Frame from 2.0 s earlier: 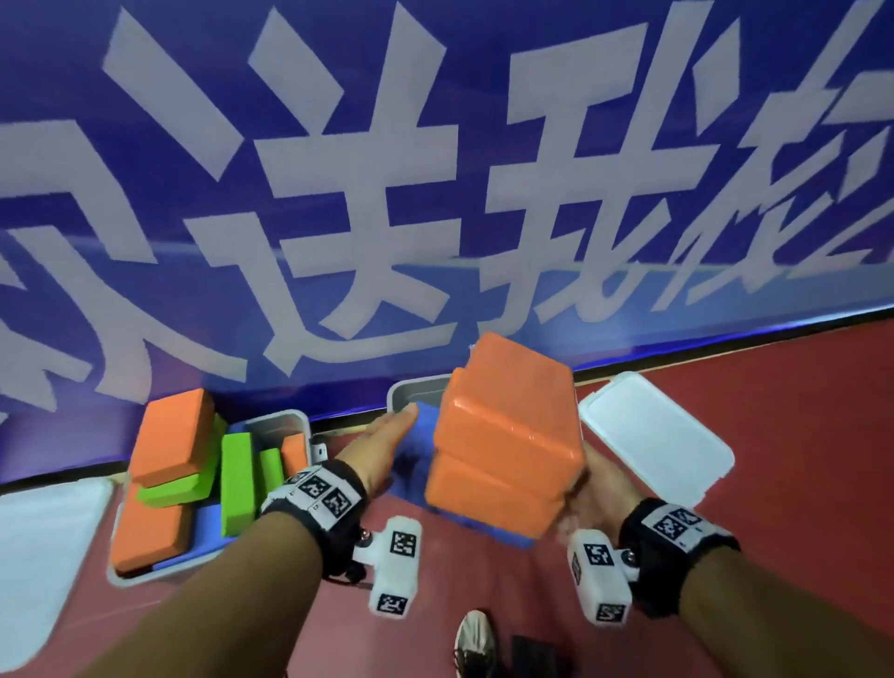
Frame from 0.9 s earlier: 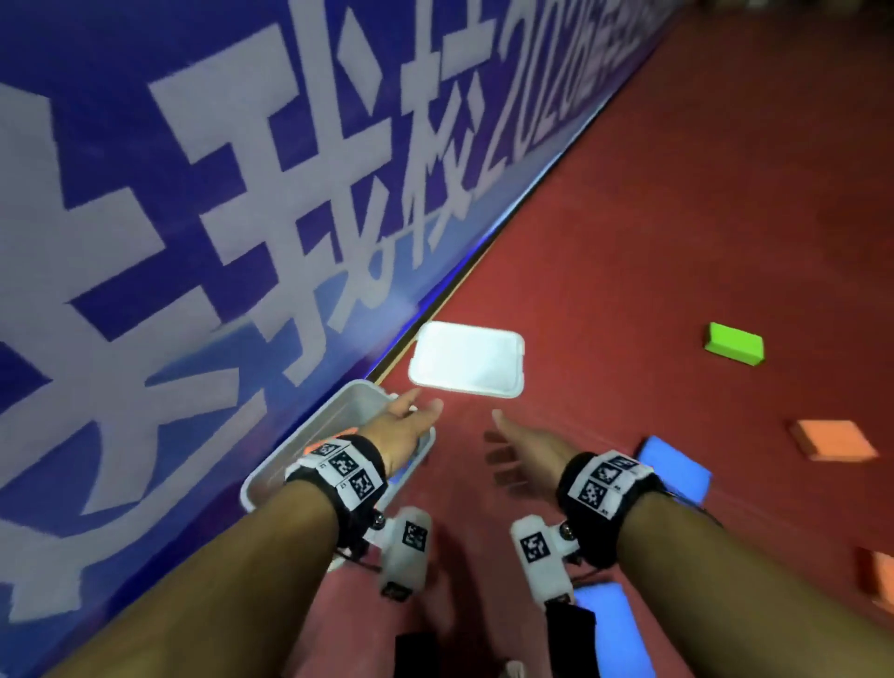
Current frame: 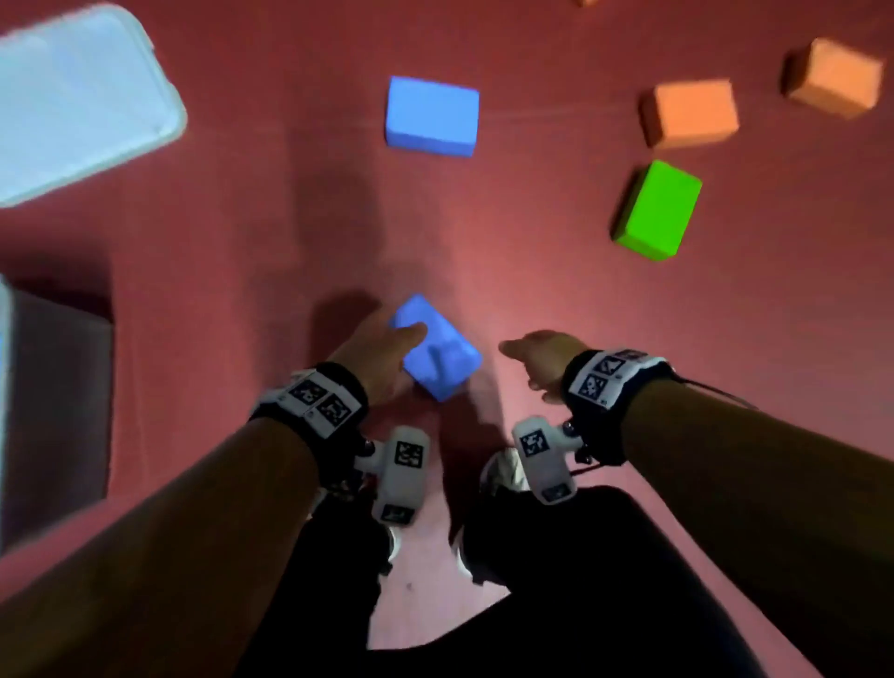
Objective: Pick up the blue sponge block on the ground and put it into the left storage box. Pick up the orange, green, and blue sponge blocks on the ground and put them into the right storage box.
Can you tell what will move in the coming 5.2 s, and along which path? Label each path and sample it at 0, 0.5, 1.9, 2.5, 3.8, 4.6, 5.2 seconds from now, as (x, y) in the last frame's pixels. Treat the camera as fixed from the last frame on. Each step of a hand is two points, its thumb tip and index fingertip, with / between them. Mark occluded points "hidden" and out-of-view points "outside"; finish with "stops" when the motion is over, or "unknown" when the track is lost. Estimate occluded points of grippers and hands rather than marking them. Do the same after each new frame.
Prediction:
left hand: (417, 331)/(416, 335) (407, 325)/(390, 323) unknown
right hand: (498, 343)/(511, 358) (442, 347)/(449, 359) unknown

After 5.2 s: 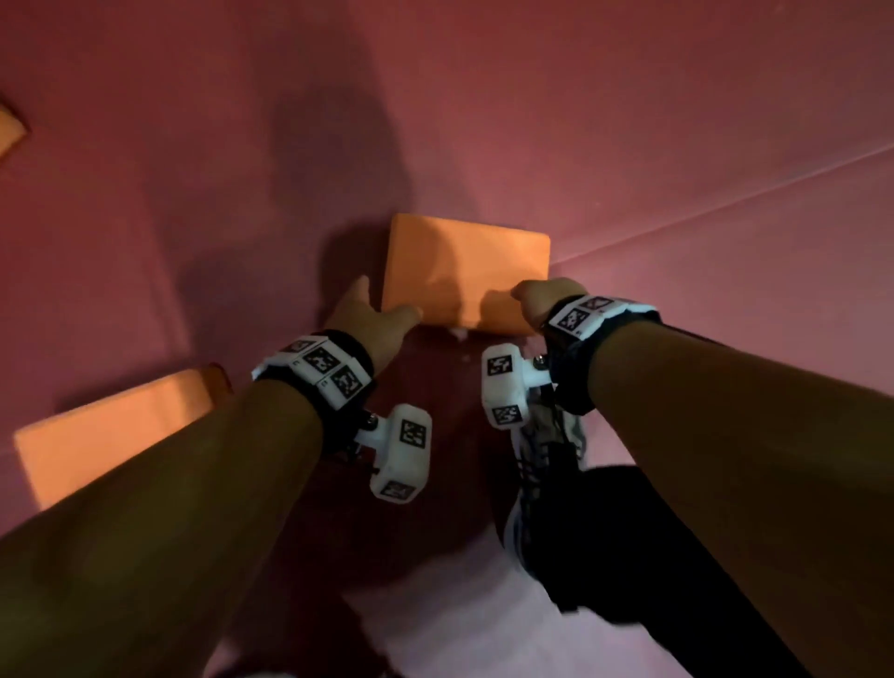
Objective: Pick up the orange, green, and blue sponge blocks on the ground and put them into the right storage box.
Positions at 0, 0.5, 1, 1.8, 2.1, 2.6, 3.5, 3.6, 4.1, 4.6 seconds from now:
orange sponge block: (467, 273) (295, 297) (93, 471) (93, 475) (89, 450) outside outside outside outside outside
orange sponge block: (112, 433) (112, 433) (112, 433) (112, 433) (112, 433) (126, 503) outside outside outside outside
left hand: (411, 303)/(359, 275) (214, 321)/(195, 327) (43, 570)/outside outside/(12, 590) outside outside outside outside outside outside
right hand: (530, 305)/(524, 306) (349, 246)/(385, 260) (92, 432)/(126, 407) (64, 461)/(152, 417) (78, 446)/(157, 418) outside/(66, 445) outside outside outside outside

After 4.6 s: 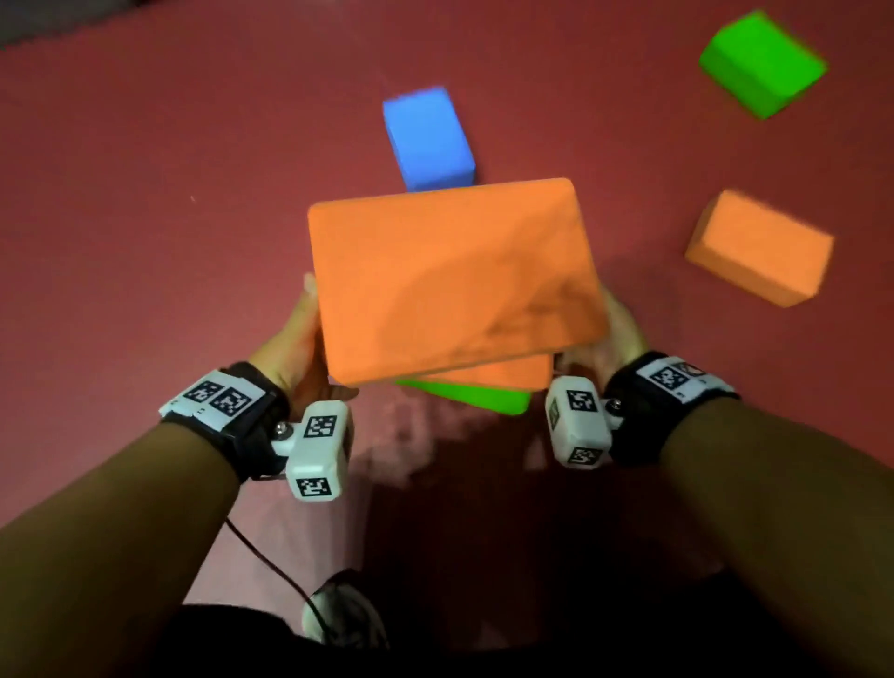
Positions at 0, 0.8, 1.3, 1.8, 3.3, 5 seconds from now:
green sponge block: (472, 396) hidden hidden hidden outside hidden

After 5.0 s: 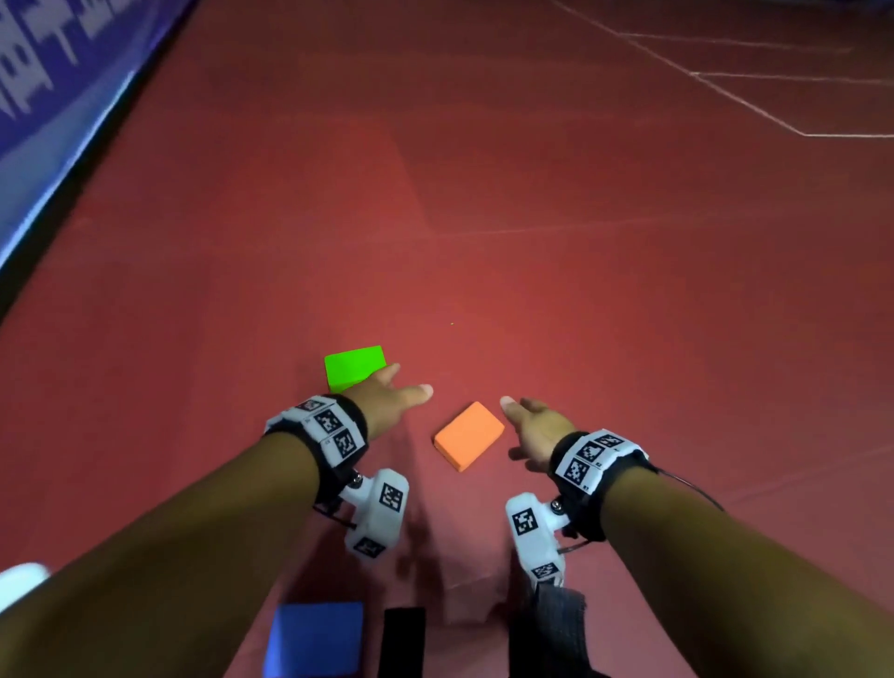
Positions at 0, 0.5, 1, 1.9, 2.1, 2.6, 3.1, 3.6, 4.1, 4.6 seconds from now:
orange sponge block: (468, 435) (468, 435) (470, 433) (295, 632) (301, 640) (304, 638) (303, 637) (302, 637) (321, 648) (320, 622)
blue sponge block: (316, 640) (316, 640) (316, 640) (316, 640) (316, 640) (316, 640) (316, 640) (347, 614) (336, 603) (353, 591)
left hand: (434, 388)/(398, 366) (451, 364)/(437, 364) (463, 453)/(447, 460) (294, 655)/outside (303, 665)/outside (291, 655)/(314, 675) (291, 652)/(313, 668) (294, 655)/(324, 654) (338, 648)/(363, 645) (336, 635)/(352, 623)
right hand: (501, 394)/(519, 395) (506, 374)/(512, 366) (482, 429)/(492, 425) (307, 614)/(281, 565) (307, 629)/(277, 584) (307, 628)/(276, 582) (307, 629)/(278, 584) (309, 629)/(279, 585) (300, 629)/(275, 625) (289, 596)/(287, 582)

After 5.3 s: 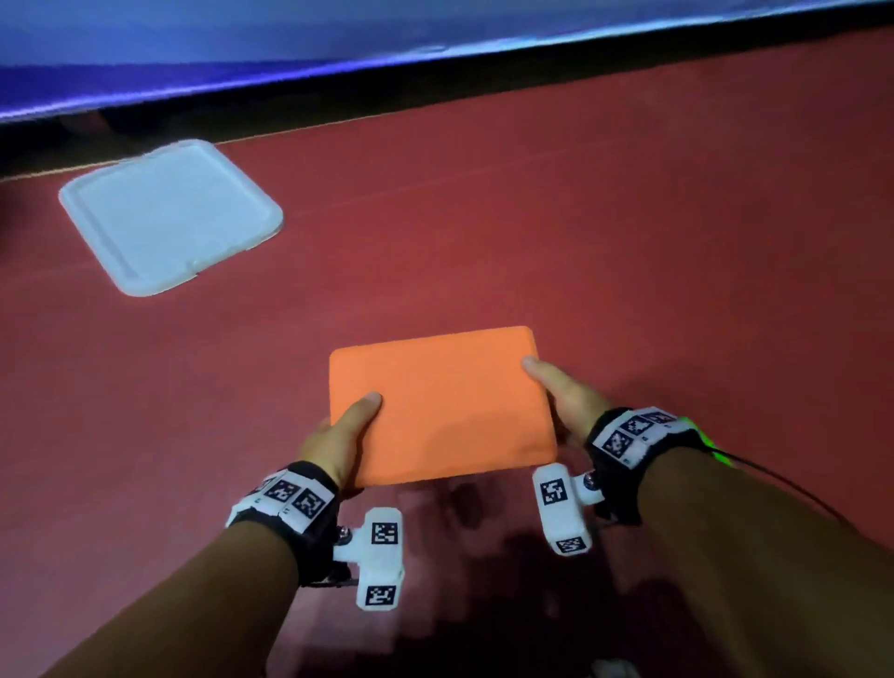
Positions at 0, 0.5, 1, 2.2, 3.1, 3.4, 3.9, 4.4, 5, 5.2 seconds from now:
orange sponge block: (441, 404) (778, 440) (783, 452) (754, 449) (697, 125) outside hidden hidden hidden hidden
blue sponge block: (503, 570) (698, 481) hidden (642, 465) (614, 142) outside hidden hidden hidden hidden
green sponge block: (707, 440) (707, 440) (707, 440) (726, 493) (553, 187) outside hidden hidden hidden outside
left hand: (385, 395)/(369, 421) (740, 376)/(682, 386) (737, 375)/(701, 402) (634, 427)/(632, 459) (534, 138)/(526, 127) outside unknown
right hand: (512, 361)/(511, 395) (856, 447)/(824, 489) (866, 465)/(832, 492) (728, 418)/(762, 389) (773, 47)/(719, 102) outside unknown

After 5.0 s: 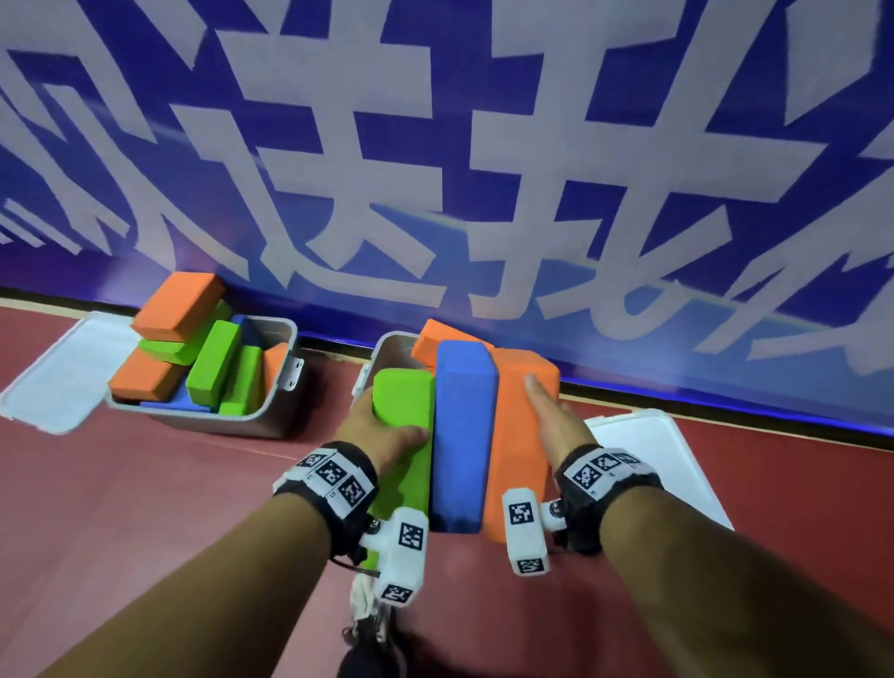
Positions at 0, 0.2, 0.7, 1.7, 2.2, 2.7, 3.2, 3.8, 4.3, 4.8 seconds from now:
orange sponge block: (518, 436) (473, 352) (440, 302) (442, 320) (459, 329) (499, 359) (502, 363) (479, 307) stops
blue sponge block: (462, 435) (447, 375) (422, 359) (424, 358) (439, 365) (460, 372) (463, 371) (424, 362) (451, 369) (431, 381)
green sponge block: (401, 440) (401, 383) (382, 374) (388, 384) stops
left hand: (429, 431)/(403, 393) (419, 365)/(400, 336) (397, 347)/(382, 335) (423, 348)/(409, 353) (417, 367)/(399, 358) (452, 384)/(452, 378) (463, 379)/(468, 375) (433, 362)/(432, 361) (450, 364)/(446, 360) (419, 374)/(410, 363)
right hand: (523, 368)/(532, 396) (494, 324)/(511, 352) (446, 338)/(461, 343) (429, 365)/(471, 357) (449, 364)/(488, 362) (498, 389)/(516, 393) (504, 397)/(512, 400) (431, 352)/(438, 362) (453, 363)/(459, 367) (447, 377)/(458, 376)

